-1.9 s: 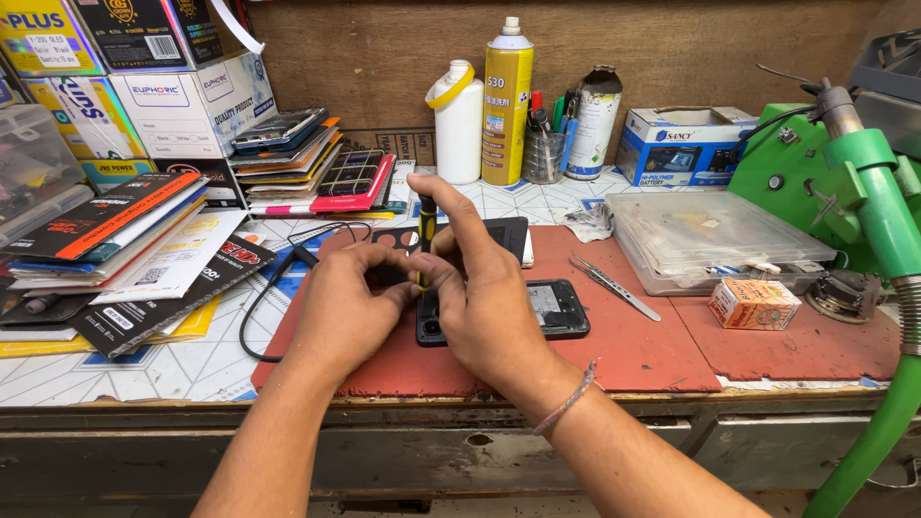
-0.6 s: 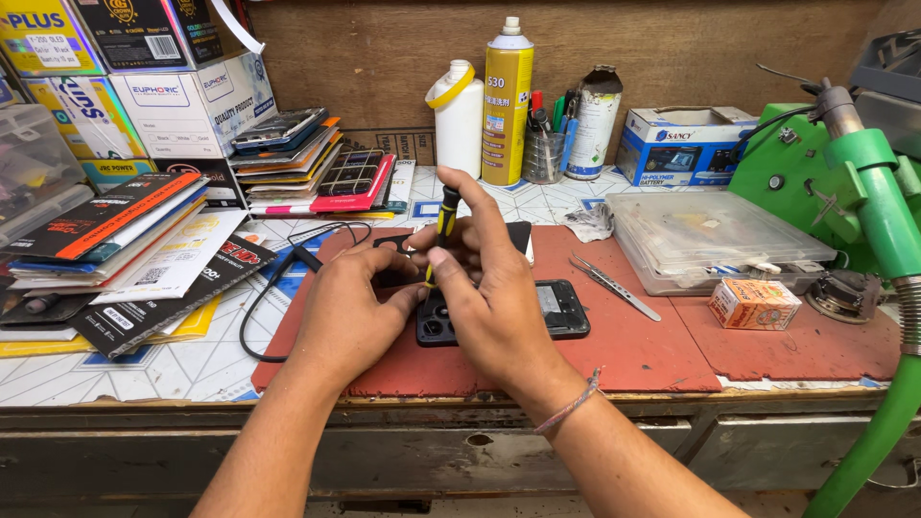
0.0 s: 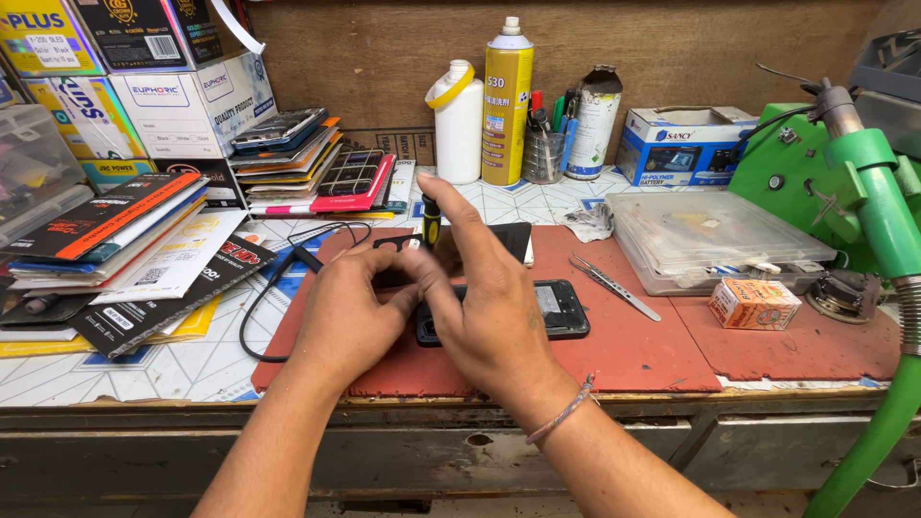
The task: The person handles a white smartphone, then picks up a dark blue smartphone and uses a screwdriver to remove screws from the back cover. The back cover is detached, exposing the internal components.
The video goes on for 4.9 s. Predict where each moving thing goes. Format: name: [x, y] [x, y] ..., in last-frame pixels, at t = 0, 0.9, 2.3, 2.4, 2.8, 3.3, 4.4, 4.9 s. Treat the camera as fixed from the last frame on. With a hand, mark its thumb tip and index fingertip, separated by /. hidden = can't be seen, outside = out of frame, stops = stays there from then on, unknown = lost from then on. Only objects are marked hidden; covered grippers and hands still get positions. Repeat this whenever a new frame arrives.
right hand: [412, 262]/[431, 178] [415, 255]/[434, 171] [421, 248]/[426, 177] [414, 250]/[417, 170] [419, 238]/[423, 160] [413, 234]/[419, 166] [432, 231]/[442, 159] [419, 231]/[433, 158]

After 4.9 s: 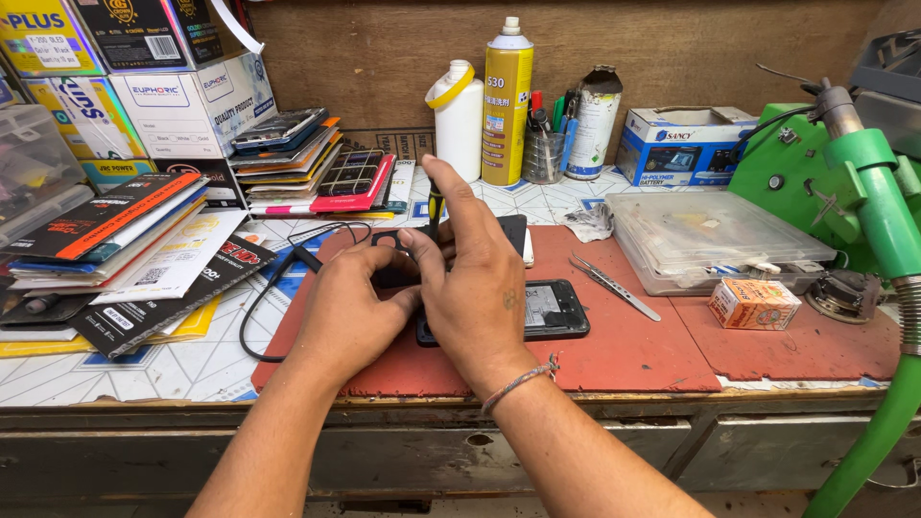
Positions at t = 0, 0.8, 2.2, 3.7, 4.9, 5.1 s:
left hand: [419, 293]/[412, 273] [416, 293]/[414, 273] [419, 293]/[414, 277] [400, 283]/[409, 266] [406, 288]/[407, 270] [408, 288]/[408, 268]
right hand: [419, 230]/[433, 156] [425, 209]/[444, 146] [431, 217]/[442, 154] [430, 234]/[444, 155] [426, 228]/[453, 161] [424, 232]/[450, 162]

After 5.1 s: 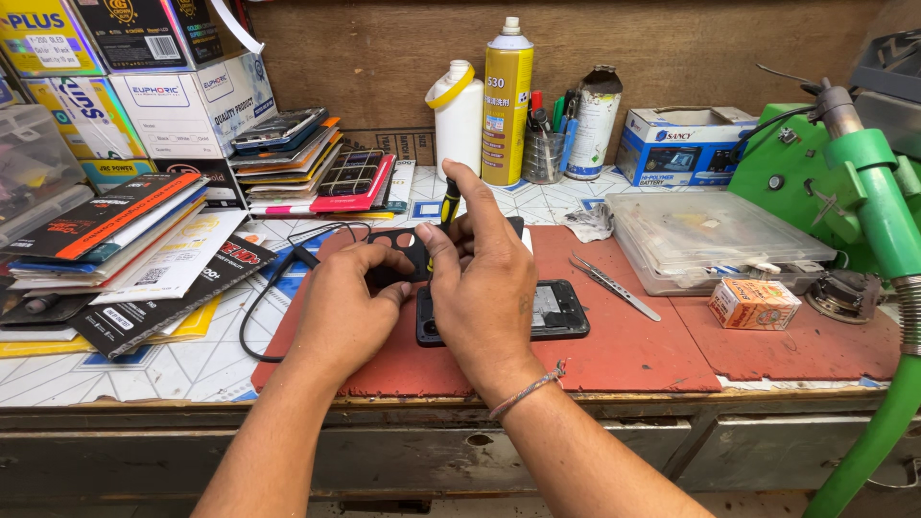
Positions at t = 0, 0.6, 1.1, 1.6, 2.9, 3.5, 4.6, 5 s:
yellow and black screwdriver: [448, 219] [430, 221] [429, 222] [433, 216] [448, 215] [443, 215] [448, 217] [521, 230]
left hand: [408, 288]/[407, 268] [409, 287]/[408, 273] [411, 287]/[409, 268] [411, 288]/[410, 270] [413, 289]/[408, 270] [414, 292]/[411, 275] [412, 294]/[404, 275] [387, 280]/[398, 269]
right hand: [424, 231]/[450, 162] [416, 241]/[427, 165] [404, 242]/[426, 166] [419, 233]/[434, 157] [437, 229]/[453, 155] [430, 226]/[449, 155] [423, 225]/[455, 159] [526, 206]/[577, 174]

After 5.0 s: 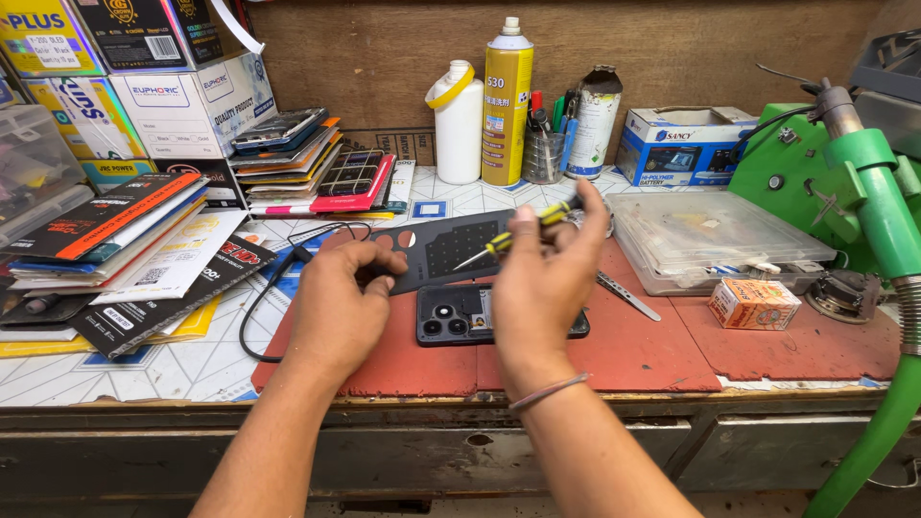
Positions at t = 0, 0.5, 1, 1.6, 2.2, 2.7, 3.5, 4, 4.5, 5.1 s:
yellow and black screwdriver: [521, 230] [558, 233] [536, 230] [514, 275] [508, 291] [514, 289] [546, 237] [516, 218] [492, 244] [461, 238]
dark phone back cover: [452, 246] [463, 247] [475, 262] [484, 303] [488, 311] [488, 312] [490, 276] [457, 233] [454, 244] [447, 250]
left hand: [387, 281]/[398, 270] [383, 282]/[404, 272] [401, 276]/[377, 257] [403, 284]/[423, 273] [416, 286]/[422, 275] [428, 301]/[429, 282] [433, 276]/[443, 269] [409, 257]/[408, 274] stops
right hand: [526, 206]/[577, 175] [572, 210]/[624, 184] [495, 249]/[521, 213] [477, 343]/[477, 295] [494, 350]/[460, 304] [496, 353]/[465, 300] [514, 252]/[509, 229] [489, 190]/[502, 212] [470, 212]/[485, 232] [430, 235]/[447, 159]

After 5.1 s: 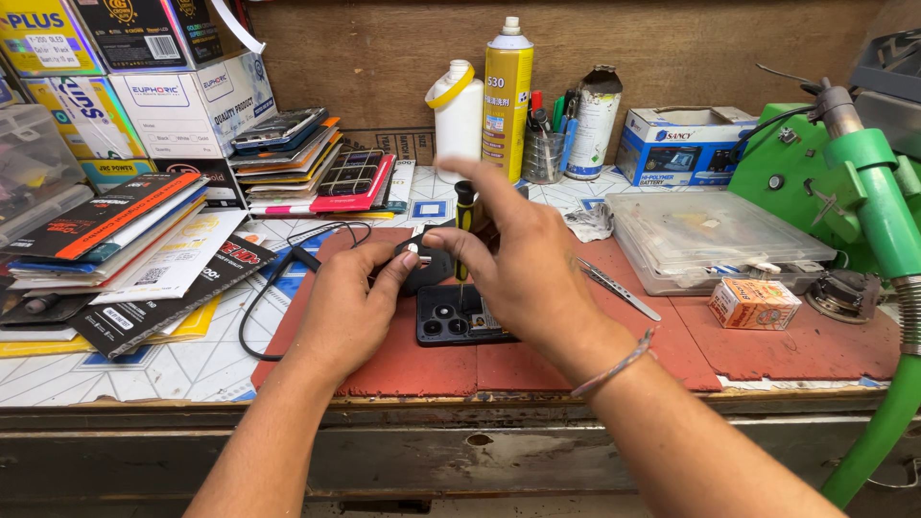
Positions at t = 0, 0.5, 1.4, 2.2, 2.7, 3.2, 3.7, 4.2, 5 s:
yellow and black screwdriver: [463, 237] [465, 234] [466, 238] [534, 234] [508, 277] [511, 282] [515, 291] [518, 296] [523, 295]
dark phone back cover: [449, 250] [449, 244] [450, 244] [491, 290] [494, 300] [496, 309] stops
left hand: [411, 256]/[412, 269] [411, 256]/[412, 274] [411, 259]/[414, 275] [427, 293]/[441, 277] [419, 323]/[446, 299] [451, 345]/[455, 302] [449, 348]/[452, 304] [451, 354]/[454, 312] [448, 331]/[436, 323]
right hand: [432, 235]/[450, 159] [445, 238]/[441, 174] [444, 232]/[445, 156] [529, 246]/[529, 215] [473, 326]/[495, 275] [477, 347]/[486, 285] [484, 349]/[488, 292] [486, 350]/[488, 298] [484, 349]/[492, 300]

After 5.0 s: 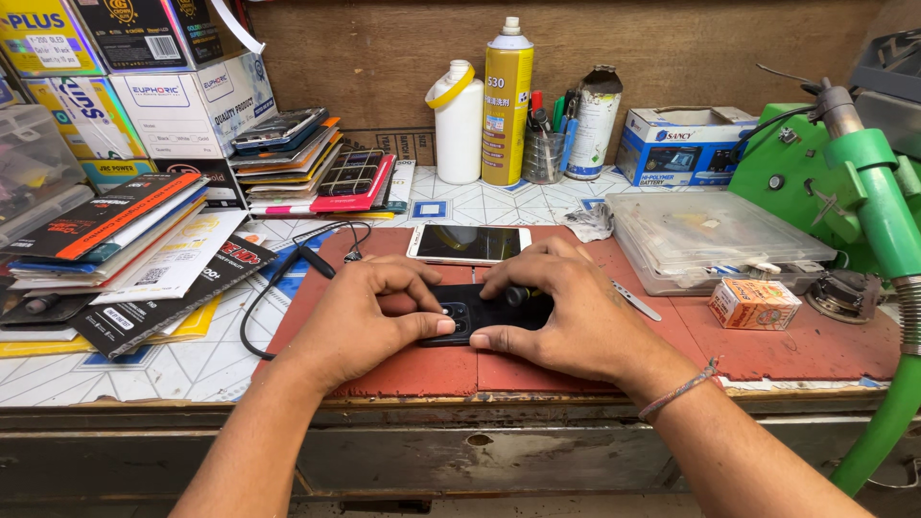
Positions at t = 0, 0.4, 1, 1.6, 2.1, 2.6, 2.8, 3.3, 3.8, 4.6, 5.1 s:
yellow and black screwdriver: [522, 294] [522, 297] [541, 284] [552, 286] [562, 280] [557, 283] [558, 287] [569, 276] [552, 291] [558, 275] [559, 280]
dark blue smartphone: [497, 314] [497, 314] [472, 277] [466, 270] [460, 265] [454, 261] [455, 261] [461, 259] [459, 278] stops
dark phone back cover: [495, 312] [495, 313] [472, 274] [466, 256] [460, 252] [457, 251] [455, 251] [461, 257] [459, 278] stops
left hand: [447, 329]/[435, 321] [456, 358]/[453, 313] [445, 292]/[444, 274] [425, 283]/[409, 239] [405, 274]/[390, 260] [381, 280]/[387, 268] [396, 281]/[389, 269] [390, 286]/[381, 264] [399, 303]/[376, 274] [410, 291]/[391, 237] [377, 255]/[370, 249]
right hand: [483, 347]/[491, 299] [479, 350]/[488, 293] [496, 297]/[515, 271] [509, 271]/[535, 248] [523, 256]/[534, 240] [523, 264]/[530, 241] [540, 269]/[528, 241] [551, 263]/[531, 231] [559, 293]/[518, 246] [556, 269]/[524, 238] [511, 281]/[534, 242]

